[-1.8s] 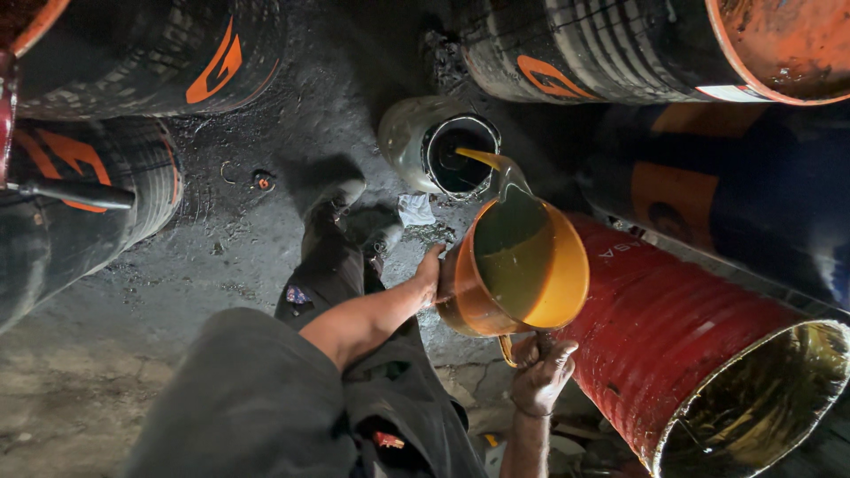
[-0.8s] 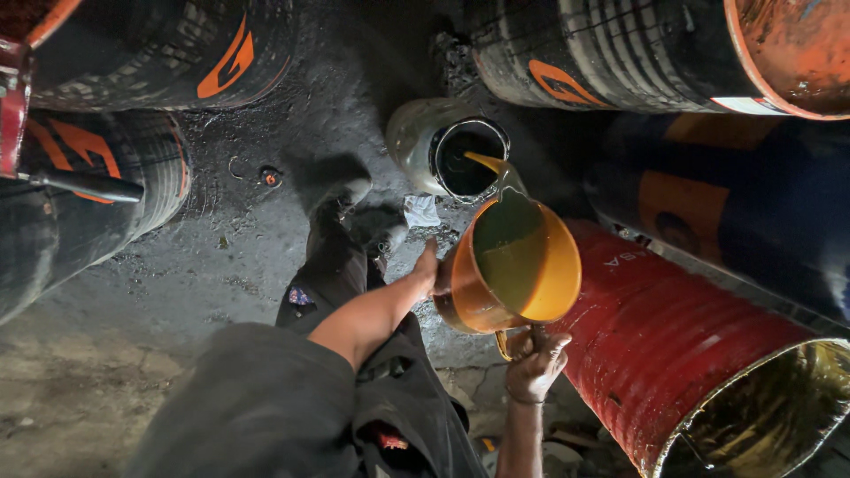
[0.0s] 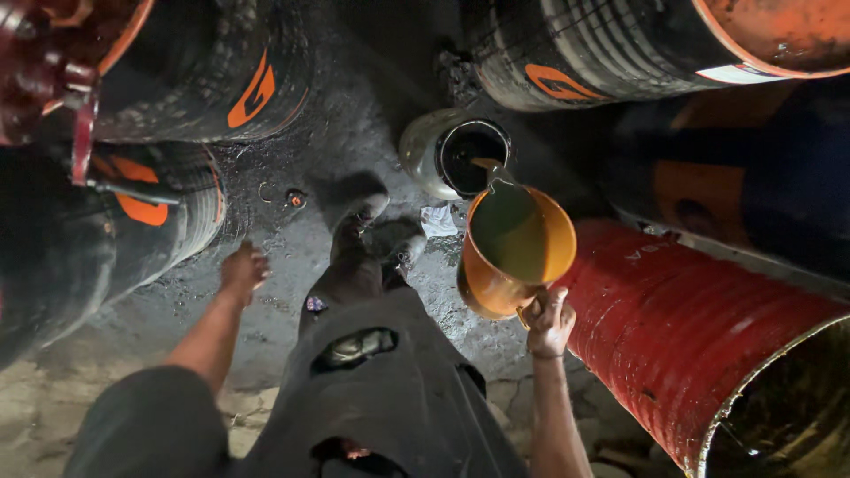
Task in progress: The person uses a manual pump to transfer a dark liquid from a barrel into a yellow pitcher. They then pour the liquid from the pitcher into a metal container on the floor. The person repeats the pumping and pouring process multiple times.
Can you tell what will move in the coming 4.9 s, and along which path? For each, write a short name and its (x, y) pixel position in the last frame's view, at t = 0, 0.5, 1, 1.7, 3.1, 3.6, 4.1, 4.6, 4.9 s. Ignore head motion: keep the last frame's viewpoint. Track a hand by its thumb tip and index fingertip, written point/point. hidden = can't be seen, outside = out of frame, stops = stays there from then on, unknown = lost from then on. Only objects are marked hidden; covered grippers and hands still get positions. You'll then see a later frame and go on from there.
left hand: (257, 226)/(271, 238) (267, 304)/(274, 305) (272, 321)/(278, 321) (269, 315)/(273, 314) (270, 294)/(277, 294) stops
right hand: (565, 289)/(536, 310) (569, 263)/(546, 290) (579, 252)/(557, 280) (576, 249)/(556, 277) (591, 241)/(568, 275) (593, 238)/(573, 272) (595, 235)/(575, 269) (596, 234)/(572, 266) (600, 229)/(579, 265)

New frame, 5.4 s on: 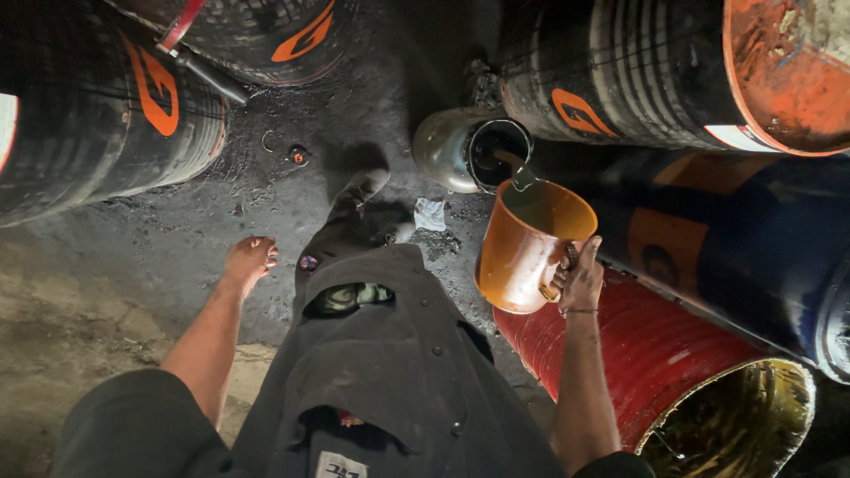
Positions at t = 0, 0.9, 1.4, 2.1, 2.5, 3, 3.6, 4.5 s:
large yellow-orange plastic pitcher: (534, 244) (536, 245) (537, 246) (541, 246) (543, 246) (547, 243) (551, 243) (557, 234)
right hand: (602, 237)/(574, 268) (570, 239)/(564, 254) (571, 237)/(567, 255) (573, 230)/(575, 254) (576, 225)/(581, 251) (576, 221)/(578, 244) (580, 218)/(584, 244) (580, 203)/(582, 229)

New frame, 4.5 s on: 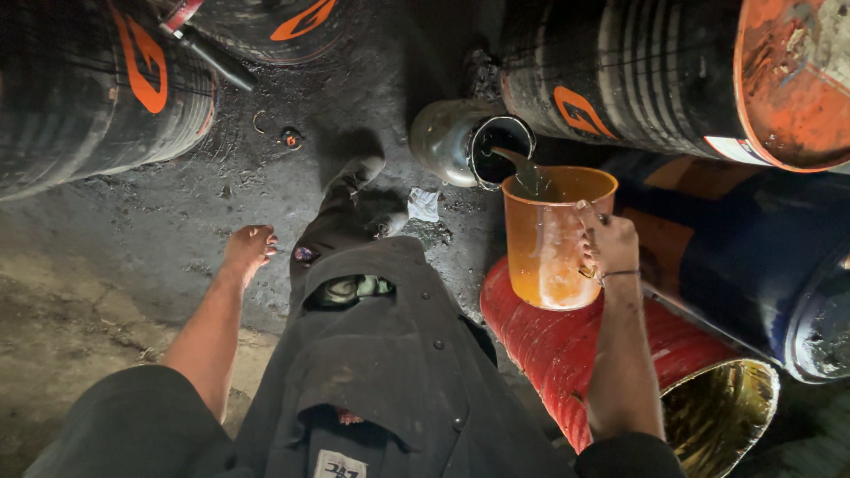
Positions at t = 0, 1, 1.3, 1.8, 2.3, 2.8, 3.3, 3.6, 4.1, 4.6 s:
large yellow-orange plastic pitcher: (556, 235) (564, 226) (565, 223) (571, 217) (582, 210) (591, 198) (606, 192) (571, 210) (515, 231) (542, 231)
left hand: (275, 221)/(279, 224) (280, 219)/(282, 222) (279, 220)/(282, 222) (277, 219)/(279, 221) (276, 217)/(279, 219) (274, 220)/(277, 222) (279, 210)/(283, 214) (274, 209)/(278, 211) (268, 193)/(270, 196) (278, 188)/(279, 192)
right hand: (581, 205)/(582, 232) (582, 195)/(589, 228) (580, 192)/(595, 225) (579, 189)/(594, 186) (583, 197)/(572, 186) (559, 191)/(568, 193) (544, 195)/(561, 198) (564, 210)/(569, 202) (528, 256)/(516, 263) (524, 284)/(520, 291)

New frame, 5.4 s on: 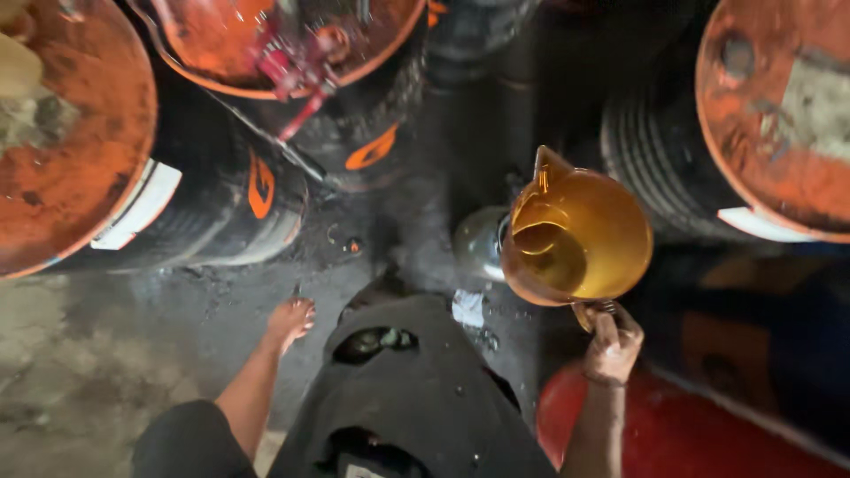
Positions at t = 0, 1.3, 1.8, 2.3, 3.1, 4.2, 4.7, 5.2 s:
large yellow-orange plastic pitcher: (574, 236) outside outside outside outside outside outside outside
red hand-crank barrel pump with metal spout: (295, 60) (295, 60) (295, 60) (298, 60) (292, 58) outside outside outside
left hand: (320, 289)/(324, 296) (247, 233)/(244, 233) (268, 161)/(250, 156) (320, 132)/(264, 49) (311, 105)/(275, 44) (287, 11)/outside outside outside
right hand: (603, 314)/(591, 305) outside outside (303, 71)/(302, 40) (271, 35)/(288, 41) outside outside outside

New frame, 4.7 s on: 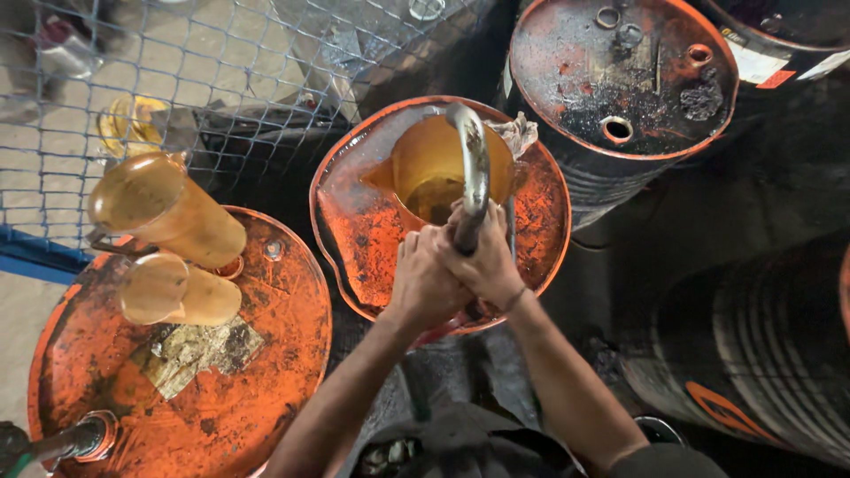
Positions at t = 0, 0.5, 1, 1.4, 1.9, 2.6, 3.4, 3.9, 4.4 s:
large yellow-orange plastic pitcher: (448, 169) (452, 170) (450, 151) (442, 151) (444, 148) (444, 148) (454, 129) (446, 154) (448, 153)
red hand-crank barrel pump with metal spout: (461, 266) (459, 266) (459, 260) (459, 261) (458, 260) (459, 254) (454, 253) (450, 258) (455, 245)
left hand: (479, 281)/(456, 232) (490, 288)/(462, 223) (487, 279)/(457, 217) (484, 282)/(453, 218) (484, 278)/(456, 222) (487, 274)/(455, 218) (482, 274)/(450, 221) (478, 278)/(439, 219) (475, 276)/(443, 213)
right hand: (445, 240)/(462, 217) (503, 226)/(503, 192) (482, 203)/(484, 190) (487, 201)/(489, 188) (495, 205)/(511, 162) (492, 210)/(483, 184) (430, 179)/(435, 180) (447, 208)/(436, 197) (456, 208)/(446, 206)

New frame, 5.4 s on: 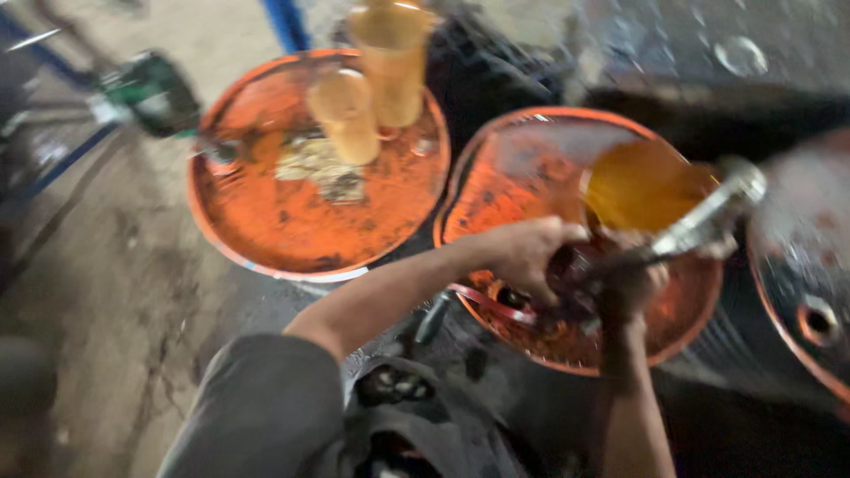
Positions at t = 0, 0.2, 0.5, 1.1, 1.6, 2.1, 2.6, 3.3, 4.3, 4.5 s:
large yellow-orange plastic pitcher: (644, 197) (644, 202) (630, 216) (612, 215) (628, 214) (638, 213) (628, 220) stops
red hand-crank barrel pump with metal spout: (576, 272) (570, 279) (580, 297) (580, 309) (583, 300) (575, 305) (581, 313) (576, 297) (577, 307) (570, 307)
left hand: (554, 305)/(586, 253) (547, 312)/(575, 251) (555, 327)/(579, 264) (555, 341)/(583, 268) (553, 334)/(599, 271) (540, 318)/(575, 278) (541, 327)/(580, 283) (553, 324)/(579, 270) (625, 324)/(630, 313) (627, 324)/(640, 315)
right hand: (608, 247)/(607, 243) (621, 257)/(614, 241) (679, 316)/(679, 293) (683, 263)/(683, 284) (687, 279)/(687, 293) (689, 280)/(685, 293) (648, 409)/(648, 389) (681, 289)/(780, 312) (594, 329)/(623, 347) (475, 342)/(481, 348)

